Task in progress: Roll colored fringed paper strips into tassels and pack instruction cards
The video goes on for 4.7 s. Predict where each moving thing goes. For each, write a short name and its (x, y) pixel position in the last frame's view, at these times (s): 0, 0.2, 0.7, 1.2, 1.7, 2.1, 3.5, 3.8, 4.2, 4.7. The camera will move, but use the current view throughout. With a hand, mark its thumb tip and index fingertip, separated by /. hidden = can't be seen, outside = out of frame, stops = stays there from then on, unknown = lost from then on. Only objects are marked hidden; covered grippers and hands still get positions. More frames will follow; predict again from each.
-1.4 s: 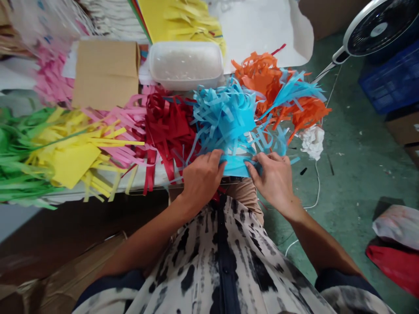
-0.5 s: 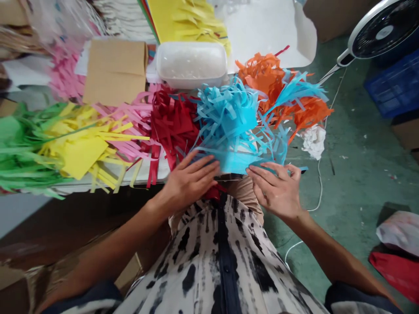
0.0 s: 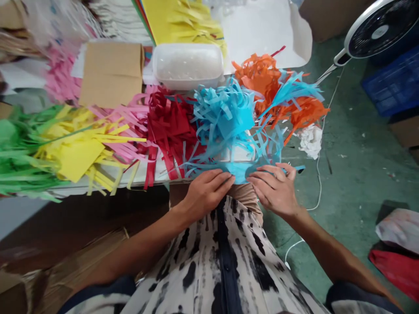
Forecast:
left hand: (229, 187)/(238, 181) (226, 179)/(229, 177) (223, 171)/(218, 173) (223, 169)/(216, 170) (230, 181)/(240, 175) (226, 183)/(237, 177) (225, 170)/(225, 168) (215, 178)/(222, 175) (232, 176)/(232, 176) (227, 168)/(222, 169)
right hand: (253, 181)/(248, 180) (253, 176)/(253, 175) (253, 170)/(255, 171) (251, 168)/(255, 170) (255, 177)/(245, 171) (259, 178)/(250, 175) (250, 174)/(245, 170) (258, 181)/(246, 178) (250, 178)/(248, 176) (246, 171)/(249, 171)

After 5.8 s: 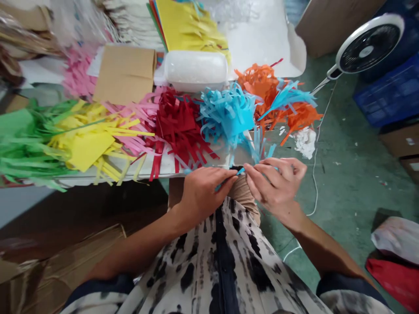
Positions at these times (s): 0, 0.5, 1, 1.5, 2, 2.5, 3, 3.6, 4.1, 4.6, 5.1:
blue fringed paper strip: (240, 172) (237, 184) (229, 170) (206, 166) (201, 164) (200, 161) (203, 172) (198, 173) (196, 168) (197, 171) (213, 169)
left hand: (235, 177)/(238, 172) (258, 174)/(250, 176) (246, 162)/(238, 165) (205, 157)/(203, 149) (192, 155)/(194, 157) (201, 161)/(204, 158) (206, 165)/(207, 164) (208, 168)/(207, 169) (206, 166)/(205, 169) (210, 165)/(209, 169) (221, 169)/(223, 166)
right hand: (250, 173)/(243, 170) (260, 159)/(255, 158) (243, 148)/(243, 155) (213, 74)/(213, 75) (202, 64)/(202, 69) (202, 152)/(205, 152) (202, 158)/(206, 162) (203, 165)/(207, 167) (207, 160)/(210, 160) (210, 163)/(211, 163) (224, 159)/(231, 169)

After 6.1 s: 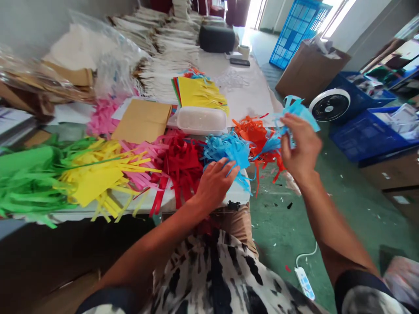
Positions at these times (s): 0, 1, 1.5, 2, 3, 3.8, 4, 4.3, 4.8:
blue fringed paper strip: (296, 118) (268, 148) stops
red fringed paper strip: hidden (183, 164) (183, 164) (183, 164) (173, 167) (165, 158) (165, 153) (175, 119) (218, 153)
left hand: (228, 178)/(240, 169) (179, 153)/(187, 151) (178, 177)/(183, 165) (167, 176)/(163, 181) (156, 171)/(162, 167) (156, 162)/(143, 154) (164, 162)/(155, 155) (181, 172)/(175, 166) (189, 156)/(185, 138)
right hand: (287, 136)/(280, 121) (210, 174)/(208, 175) (191, 146)/(194, 147) (292, 179)/(295, 176) (183, 163)/(183, 164) (171, 142)/(173, 143) (164, 135)/(169, 136) (175, 81)/(186, 86) (254, 135)/(252, 138)

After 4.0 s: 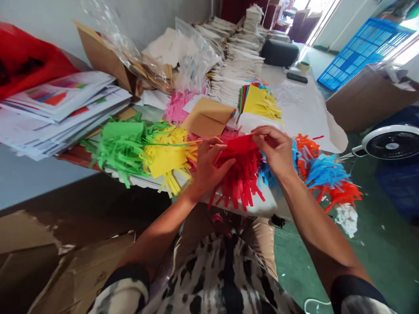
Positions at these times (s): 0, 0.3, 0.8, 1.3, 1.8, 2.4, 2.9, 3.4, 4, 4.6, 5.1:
red fringed paper strip: (238, 152) (270, 126) (355, 172) (378, 221) (352, 277) (287, 210) (286, 211) (282, 213) (279, 207) (276, 205) (272, 204)
left hand: (235, 159)/(229, 151) (240, 172)/(233, 164) (366, 173)/(340, 153) (393, 210)/(359, 200) (414, 262)/(361, 237) (288, 214)/(297, 194) (279, 214)/(288, 208) (273, 219)/(280, 211) (266, 209)/(265, 210) (263, 201)/(256, 201) (260, 196)/(253, 199)
right hand: (251, 137)/(251, 138) (307, 96)/(307, 101) outside/(418, 171) outside (390, 264)/(354, 258) (300, 193)/(305, 201) (286, 218)/(304, 191) (381, 253)/(391, 224) (295, 217)/(289, 216) (287, 206)/(295, 218) (285, 205)/(289, 213)

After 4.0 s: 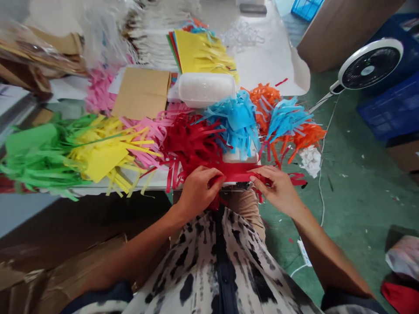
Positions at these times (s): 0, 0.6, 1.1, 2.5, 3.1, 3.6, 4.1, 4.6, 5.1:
left hand: (223, 178)/(223, 180) (224, 171)/(216, 174) (219, 167)/(213, 173) (200, 172)/(206, 177) (231, 181)/(234, 179) (228, 180)/(230, 181) (221, 170)/(216, 174) (228, 171)/(230, 168) (229, 185)/(238, 179)
right hand: (252, 178)/(248, 178) (247, 169)/(256, 178) (245, 168)/(252, 175) (253, 187)/(244, 182) (246, 182)/(243, 174) (245, 178)/(243, 176) (246, 169)/(251, 171) (245, 173)/(240, 169) (266, 182)/(258, 176)

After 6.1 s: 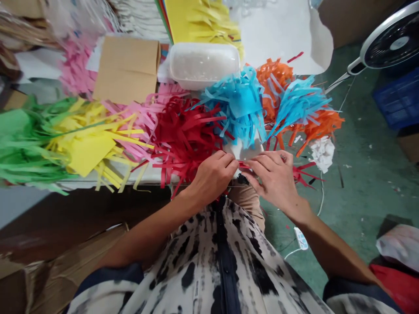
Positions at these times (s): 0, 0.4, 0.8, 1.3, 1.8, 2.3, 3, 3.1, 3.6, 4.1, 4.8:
red fringed paper strip: (242, 165) (237, 162) (237, 162) (237, 162) (241, 161) (237, 161) (236, 159) (236, 158) (225, 189) (219, 190) (179, 182)
left hand: (234, 168)/(234, 170) (222, 161)/(217, 164) (224, 159)/(222, 158) (220, 164)/(224, 159) (232, 162)/(231, 163) (226, 159)/(221, 161) (234, 160)/(228, 163) (232, 159)/(229, 162) (247, 181)/(244, 183) (243, 172)/(233, 169) (184, 150)/(178, 145)
right hand: (246, 170)/(247, 165) (255, 164)/(258, 166) (253, 164)/(251, 161) (260, 170)/(255, 167) (249, 164)/(250, 164) (250, 161)/(254, 163) (241, 160)/(242, 162) (241, 159)/(242, 161) (257, 168)/(246, 168) (239, 152)/(234, 156) (209, 68)/(213, 72)

